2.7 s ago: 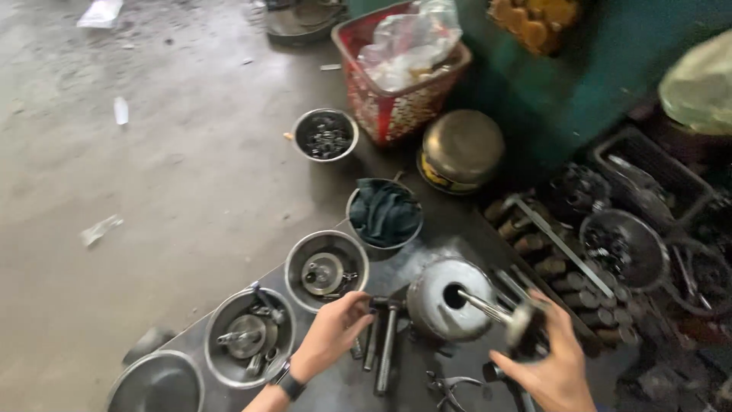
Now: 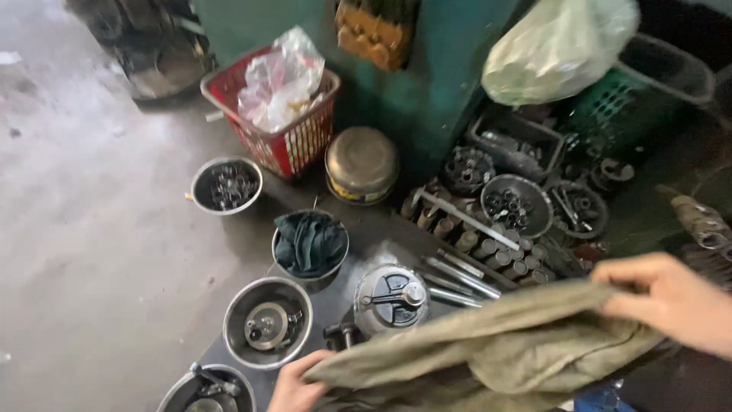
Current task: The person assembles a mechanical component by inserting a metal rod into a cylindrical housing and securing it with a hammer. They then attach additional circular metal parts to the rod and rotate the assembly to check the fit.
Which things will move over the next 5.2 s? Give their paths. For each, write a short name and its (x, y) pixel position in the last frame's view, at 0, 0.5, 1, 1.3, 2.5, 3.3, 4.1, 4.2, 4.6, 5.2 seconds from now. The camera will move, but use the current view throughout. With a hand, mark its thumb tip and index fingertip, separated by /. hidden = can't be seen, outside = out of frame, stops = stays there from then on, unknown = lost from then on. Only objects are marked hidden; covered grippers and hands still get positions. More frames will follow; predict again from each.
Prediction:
olive-khaki cloth: (492, 349) outside outside outside outside stops
metal hammer: (475, 349) (475, 349) (475, 349) (475, 349) (478, 332) (605, 364) (483, 339) (478, 338) (465, 345) (466, 349)

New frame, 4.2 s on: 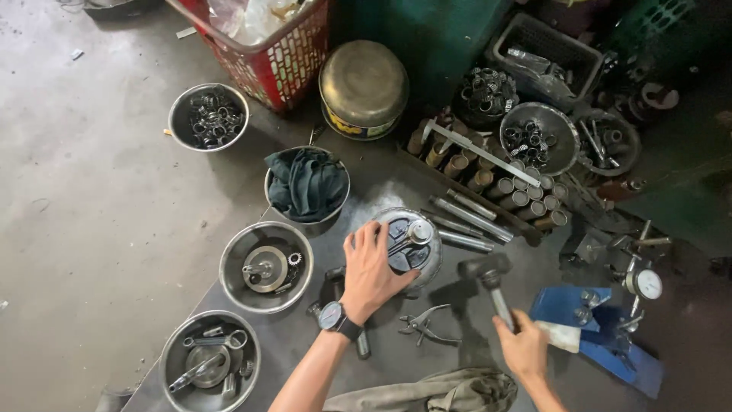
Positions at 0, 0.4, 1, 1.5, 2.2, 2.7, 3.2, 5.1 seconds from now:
crankshaft half with splined shaft and connecting rod: (407, 244) (408, 243) (412, 242) (412, 242) (411, 242) (400, 239) (389, 244) hidden
crankshaft half disc with pin hole: (264, 269) (264, 269) (264, 269) (264, 269) (264, 269) (264, 269) (264, 269) (243, 263)
metal hammer: (492, 284) (477, 289) stops
left hand: (414, 274)/(386, 224) (417, 273)/(387, 218) (419, 269)/(401, 208) (418, 269)/(400, 209) (418, 267)/(397, 211) (379, 274)/(359, 234) (352, 318)/(349, 302) (270, 290)/(274, 268)
right hand: (495, 312)/(507, 309) (481, 304)/(494, 288) (465, 169)/(466, 157) (454, 169)/(455, 165) (454, 171)/(455, 164) (410, 257)/(393, 188) (413, 280)/(387, 225) unknown

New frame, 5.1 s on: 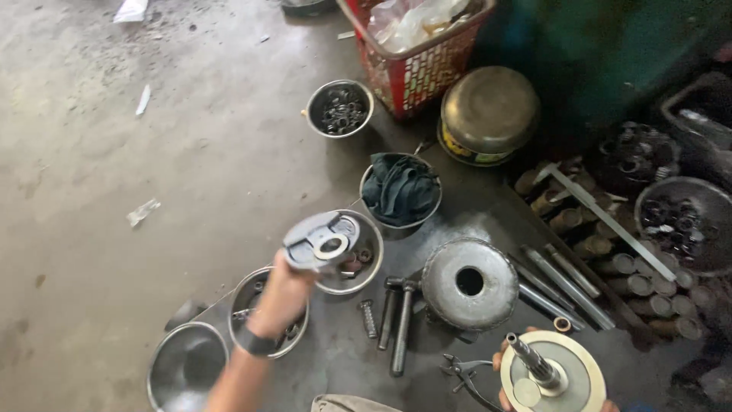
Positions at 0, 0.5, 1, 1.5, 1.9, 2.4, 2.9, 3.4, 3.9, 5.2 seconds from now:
crankshaft half with splined shaft and connecting rod: hidden outside (586, 409) (543, 392) outside (459, 312) (477, 286) stops
crankshaft half disc with pin hole: (321, 240) (484, 281) (493, 290) (502, 296) (502, 296) (502, 296) (502, 296) (498, 299) (481, 305) (462, 303)
left hand: (335, 274)/(345, 256) (455, 297)/(460, 284) (455, 306)/(464, 281) (438, 312)/(446, 276) (477, 395)/(446, 382) (433, 290)/(421, 311) (456, 261)/(437, 287) (451, 262)/(430, 287) (448, 267)/(441, 296) (453, 280)/(444, 292)

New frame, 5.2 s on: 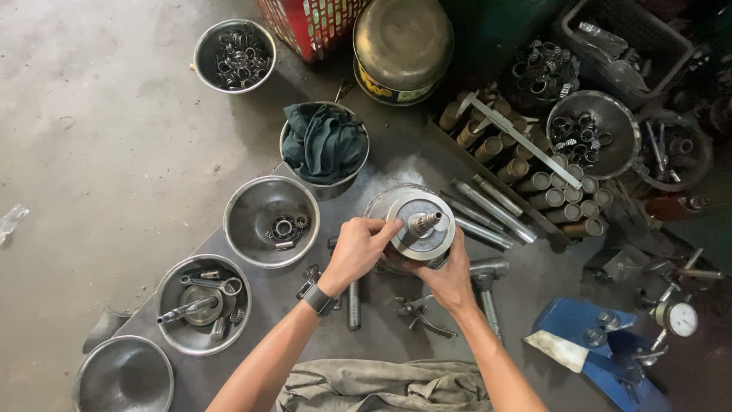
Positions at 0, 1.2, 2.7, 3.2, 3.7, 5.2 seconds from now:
crankshaft half disc with pin hole: (412, 244) (409, 218) hidden hidden hidden hidden

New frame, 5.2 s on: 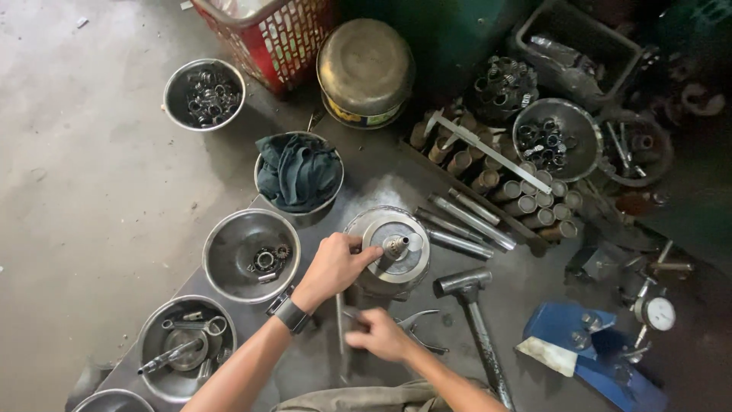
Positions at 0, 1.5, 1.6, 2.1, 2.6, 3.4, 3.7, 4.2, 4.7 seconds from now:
crankshaft half with splined shaft and connecting rod: (395, 248) (392, 245) (395, 252) (404, 256) (404, 253) (404, 253) (400, 250) (404, 255) (402, 262)
metal hammer: (470, 301) (470, 301) (470, 301) (470, 301) (468, 299) (473, 230) outside (491, 284) (571, 336)
steel punch with round head: (344, 338) (430, 231) (428, 230) (421, 234) (422, 232) (428, 233) (430, 226) (434, 227) (422, 229)
left hand: (379, 252)/(357, 259) (393, 255)/(380, 211) (415, 264)/(413, 218) (430, 253)/(426, 231) (433, 253)/(425, 236) (434, 254)/(432, 231) (431, 254)/(426, 234) (434, 259)/(432, 237) (431, 256)/(426, 244)
right hand: (349, 335)/(355, 332) (417, 247)/(422, 227) (416, 248)/(425, 227) (483, 250)/(484, 227) (465, 314)/(484, 306) (506, 260)/(501, 288) (565, 280)/(539, 298) (513, 320)/(536, 338) (578, 363)/(549, 375)

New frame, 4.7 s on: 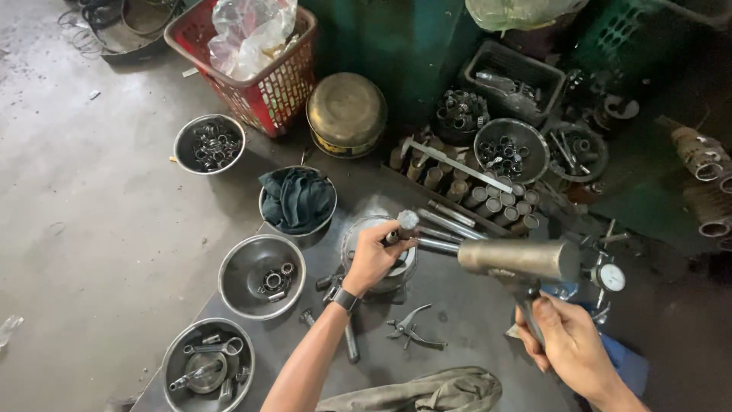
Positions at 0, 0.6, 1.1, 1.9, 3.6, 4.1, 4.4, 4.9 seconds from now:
crankshaft half with splined shaft and connecting rod: (393, 250) (391, 247) (388, 249) (388, 255) (264, 279) (334, 308) (357, 263) (369, 253)
crankshaft half disc with pin hole: hidden hidden hidden hidden (287, 263) (360, 313) (373, 256) (375, 243)
metal hammer: (520, 272) (463, 212) (468, 263) (471, 303) (427, 302) stops
steel punch with round head: (406, 223) (412, 224) (422, 232) (384, 214) (318, 336) hidden hidden hidden
left hand: (416, 241)/(411, 232) (414, 244)/(410, 226) (411, 246)/(408, 228) (408, 240)/(407, 222) (229, 273)/(266, 250) (314, 277)/(347, 271) (317, 251)/(379, 273) (338, 295)/(346, 303)
right hand: (537, 303)/(520, 322) (486, 245)/(491, 269) (489, 296)/(488, 314) (470, 327)/(483, 333) unknown

